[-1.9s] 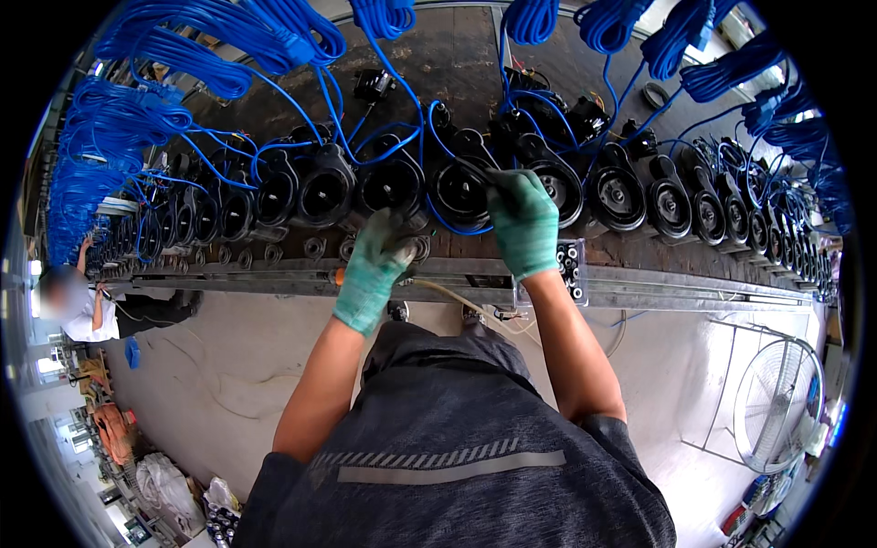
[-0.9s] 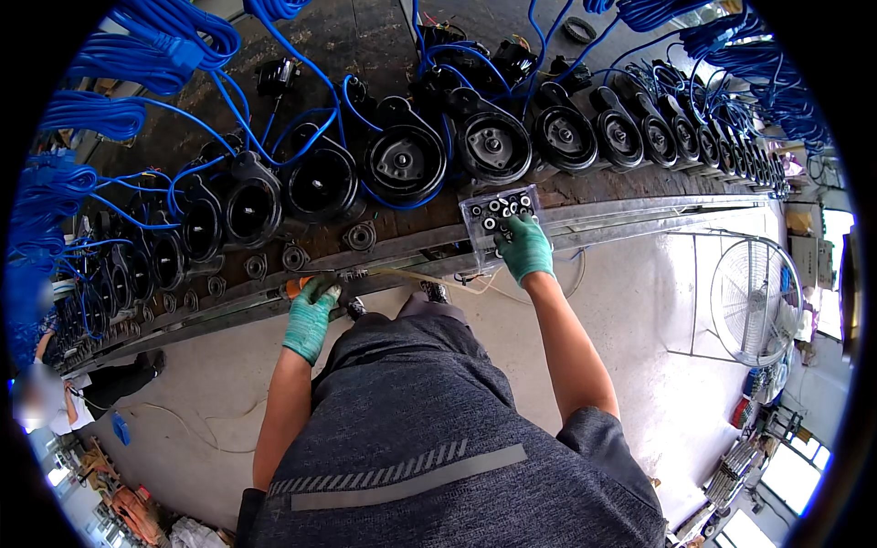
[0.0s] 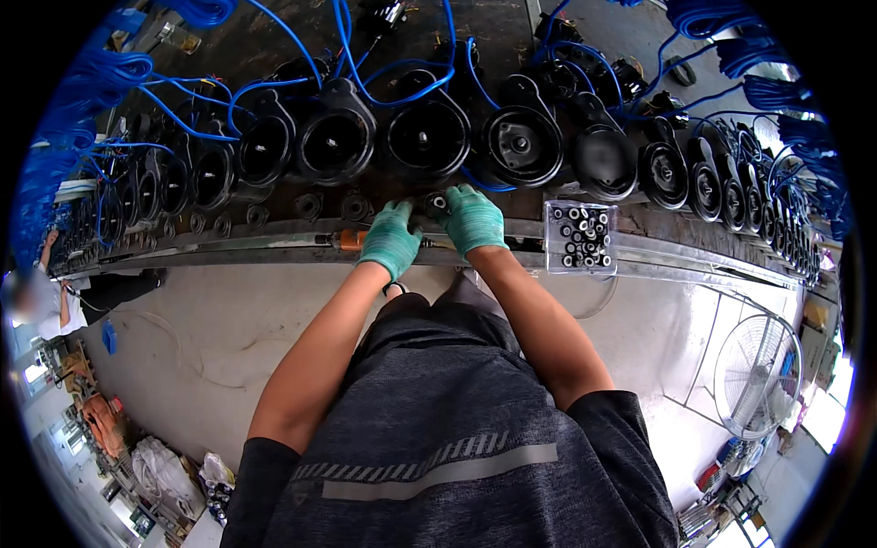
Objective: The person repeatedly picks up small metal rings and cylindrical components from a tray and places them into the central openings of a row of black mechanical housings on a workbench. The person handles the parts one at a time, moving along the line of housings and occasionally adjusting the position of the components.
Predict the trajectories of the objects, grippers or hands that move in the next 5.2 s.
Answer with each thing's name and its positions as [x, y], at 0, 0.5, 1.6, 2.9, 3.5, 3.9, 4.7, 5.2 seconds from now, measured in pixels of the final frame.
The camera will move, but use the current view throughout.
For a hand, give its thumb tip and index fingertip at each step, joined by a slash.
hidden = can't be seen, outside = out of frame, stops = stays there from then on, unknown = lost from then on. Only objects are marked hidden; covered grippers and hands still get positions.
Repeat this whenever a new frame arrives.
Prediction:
clear plastic tray of bearings: [581, 237] [581, 237] [581, 237] [581, 237] [577, 235] [548, 226] [462, 217] [462, 217]
triangular metal bearing plate: [434, 207] [435, 212] [441, 208] [420, 131] stops
left hand: [416, 230]/[408, 201] [422, 238]/[429, 206] [425, 233]/[433, 210] [345, 254]/[341, 235] [342, 260]/[339, 243] [344, 256]/[340, 238] [350, 254]/[347, 235] [344, 237]/[339, 219]
right hand: [437, 214]/[449, 201] [447, 210]/[458, 202] [442, 201]/[455, 194] [445, 146]/[439, 132] [599, 258]/[618, 245] [582, 258]/[583, 253] [469, 238]/[473, 221] [410, 211]/[418, 206]

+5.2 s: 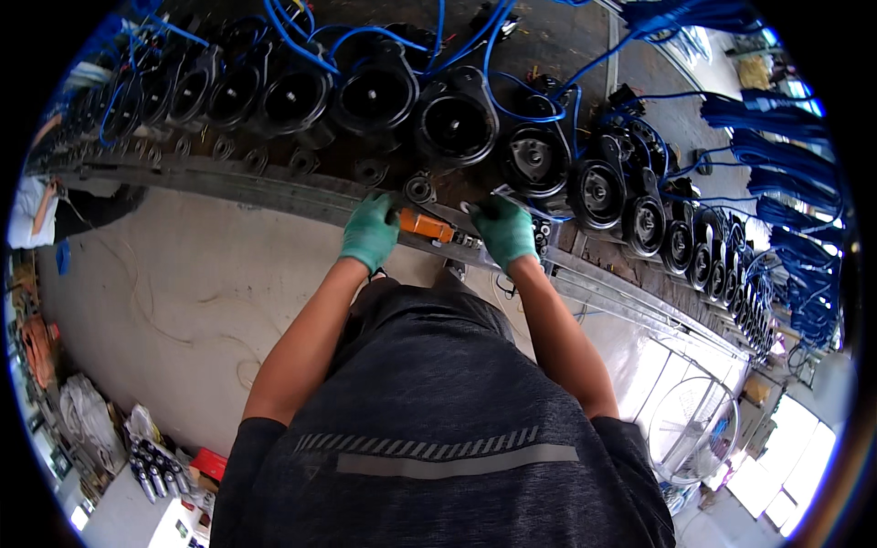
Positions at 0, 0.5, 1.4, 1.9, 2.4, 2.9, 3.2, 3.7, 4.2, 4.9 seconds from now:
triangular metal bearing plate: [419, 188] [425, 191] [429, 190] [421, 190] [480, 121] [460, 119] [456, 127] stops
small metal ring bearing: [467, 207] [426, 190] [423, 190] [422, 190] [439, 162] [466, 122] hidden hidden hidden hidden
left hand: [393, 213]/[392, 194] [411, 212]/[411, 194] [422, 211]/[416, 190] [387, 208]/[381, 195] [262, 409]/[263, 385] [313, 417]/[316, 392] [287, 326]/[287, 308] [326, 229]/[323, 212] [325, 241]/[323, 227] [346, 199]/[353, 173]
right hand: [473, 210]/[477, 208] [432, 189]/[435, 185] [437, 182]/[438, 179] [432, 192]/[432, 191] [502, 146]/[508, 142] [472, 153]/[471, 142] [496, 171]/[493, 154] [509, 239]/[518, 236] [497, 237]/[507, 234] [390, 183]/[393, 186]

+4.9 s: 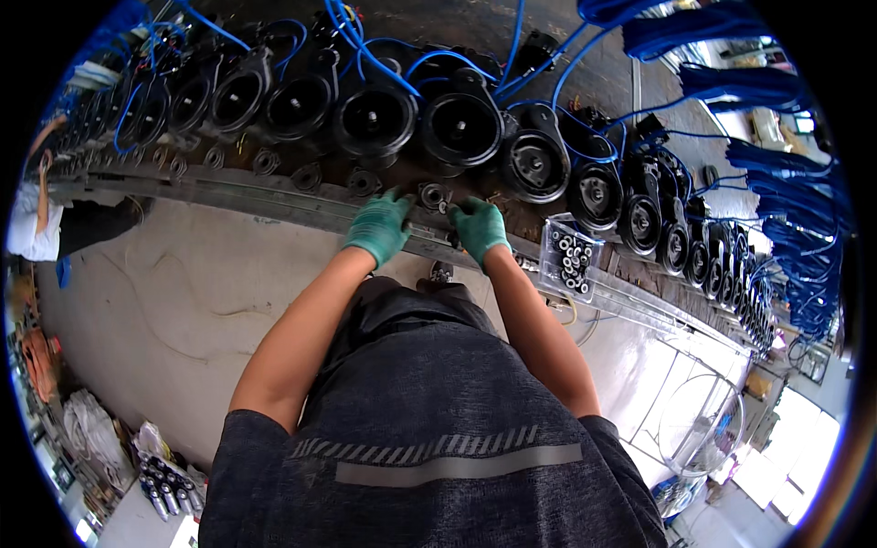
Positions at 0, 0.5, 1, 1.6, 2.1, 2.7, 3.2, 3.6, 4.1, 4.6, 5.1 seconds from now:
clear plastic tray of bearings: [570, 258] [570, 258] [570, 258] [570, 258] [570, 258] [570, 258] [558, 261] [561, 260] [462, 220] [448, 209] [448, 209]
triangular metal bearing plate: [433, 196] [439, 200] [447, 206] [439, 197] [455, 179] [462, 127] stops
small metal ring bearing: [444, 207] [441, 198] [440, 197] [440, 196] [451, 181] hidden hidden hidden hidden hidden hidden
left hand: [406, 222]/[411, 196] [415, 223]/[430, 198] [418, 220]/[436, 198] [418, 217]/[419, 190] [373, 217]/[368, 192] [356, 233]/[353, 210] [352, 233]/[353, 213] [356, 232]/[353, 214] [361, 224]/[362, 210] [354, 225]/[360, 211] [345, 227]/[348, 211]
right hand: [450, 207]/[450, 210] [449, 196]/[456, 193] [446, 215]/[454, 205] [458, 206]/[457, 199] [467, 196]/[470, 182] [493, 212]/[485, 195] [582, 287]/[584, 283] [581, 288]/[587, 283] [492, 251]/[499, 243] [465, 226]/[473, 213] [449, 216]/[460, 209]

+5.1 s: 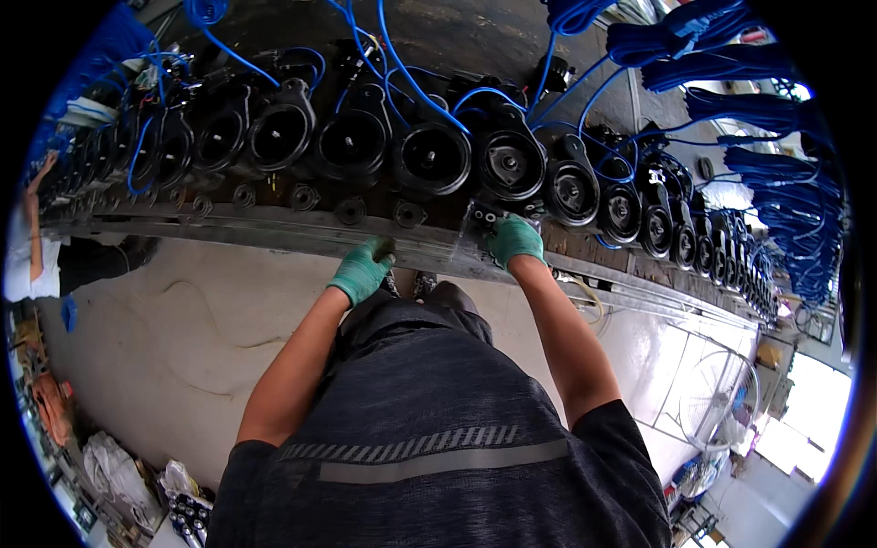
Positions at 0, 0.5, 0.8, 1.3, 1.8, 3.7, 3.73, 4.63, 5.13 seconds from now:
triangular metal bearing plate: [410, 214] [410, 214] [410, 214] [410, 214] [405, 213] [410, 211] [414, 211] [436, 149] [432, 155]
left hand: [391, 257]/[389, 241] [385, 248]/[383, 233] [380, 243]/[378, 225] [378, 242]/[374, 224] [393, 245]/[400, 219] [396, 237]/[399, 211] [394, 237]/[397, 210] [336, 247]/[338, 231] [331, 257]/[334, 244]
right hand: [487, 238]/[495, 230] [493, 228]/[501, 225] [499, 230]/[506, 227] [470, 222]/[475, 217] [410, 227]/[414, 212] [426, 216]/[420, 210] [424, 216]/[417, 211] [451, 169]/[451, 154] [532, 230]/[540, 219]

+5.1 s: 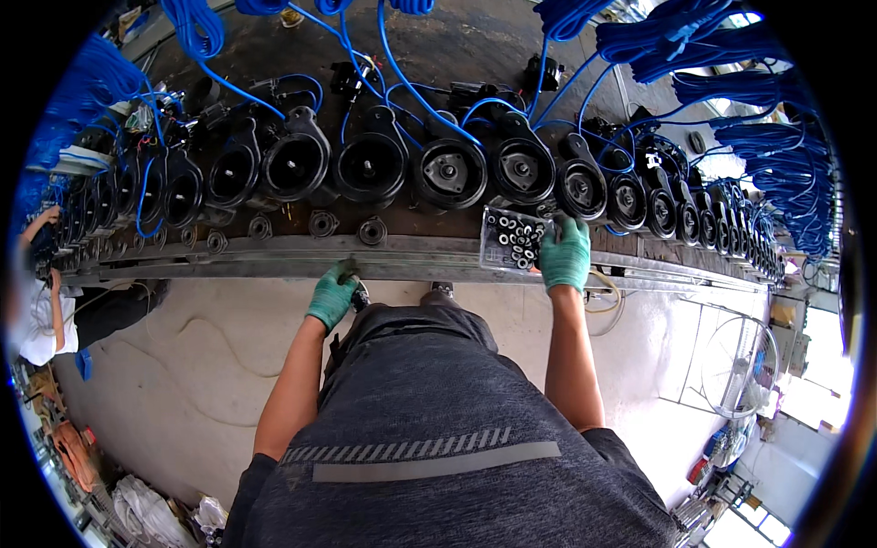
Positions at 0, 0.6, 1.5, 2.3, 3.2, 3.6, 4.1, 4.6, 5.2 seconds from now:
clear plastic tray of bearings: [517, 241] [466, 247] [443, 245] stops
triangular metal bearing plate: [373, 232] [373, 232] [373, 232] [371, 230] [380, 227] [381, 228] [383, 233] [381, 230] [381, 171]
left hand: [355, 279]/[356, 266] [354, 276]/[355, 263] [348, 266]/[349, 252] [363, 254]/[371, 233] [366, 257]/[378, 234] [366, 254]/[376, 232] [365, 253]/[376, 236] [363, 244]/[368, 214] [306, 253]/[308, 239]
right hand: [547, 230]/[554, 218] [505, 269]/[504, 263] [437, 251]/[440, 238] [383, 236]/[389, 229] [393, 234]/[402, 223] [388, 226]/[389, 226] [386, 234]/[395, 236] [399, 236]/[399, 233] [402, 197]/[404, 192]

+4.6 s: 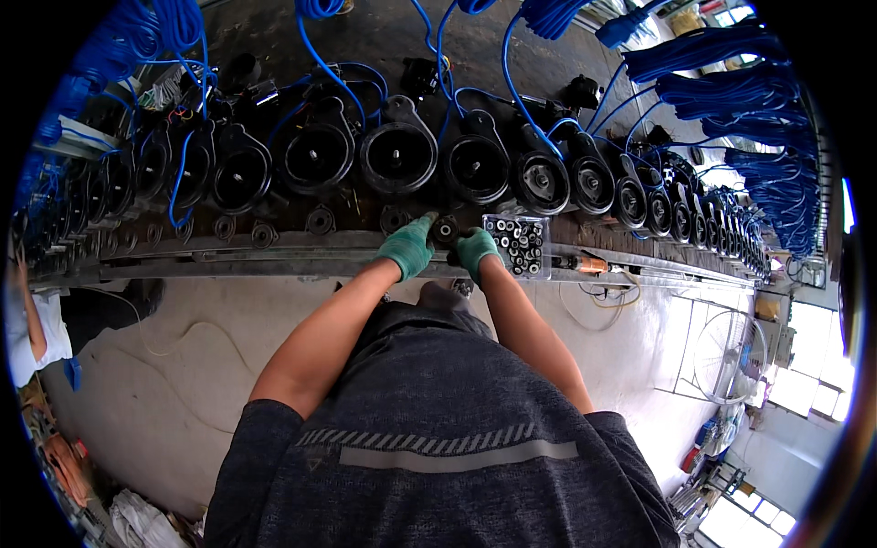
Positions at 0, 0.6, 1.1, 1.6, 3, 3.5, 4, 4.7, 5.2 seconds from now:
triangular metal bearing plate: [445, 230] [492, 175] [476, 168] stops
triangular metal bearing plate: [395, 219] [395, 219] [395, 219] [395, 219] [401, 221] [403, 221] [395, 234] [405, 152] [403, 158]
small metal ring bearing: hidden hidden hidden hidden [405, 223] [406, 222] [395, 234] [408, 152] [403, 156]
left hand: [430, 244]/[433, 214] [367, 251]/[367, 237] [353, 267]/[352, 256] [364, 272]/[362, 261] [389, 252]/[394, 225] [388, 243]/[395, 224] [372, 239]/[370, 215] [338, 263]/[335, 249] [335, 270]/[334, 256]
right hand: [456, 237]/[454, 234] [504, 201]/[507, 197] [512, 209]/[503, 194] [488, 251]/[493, 243] [404, 219]/[411, 221] [412, 219]/[418, 216] [405, 232]/[407, 229] [414, 177]/[411, 169] [488, 242]/[494, 225]

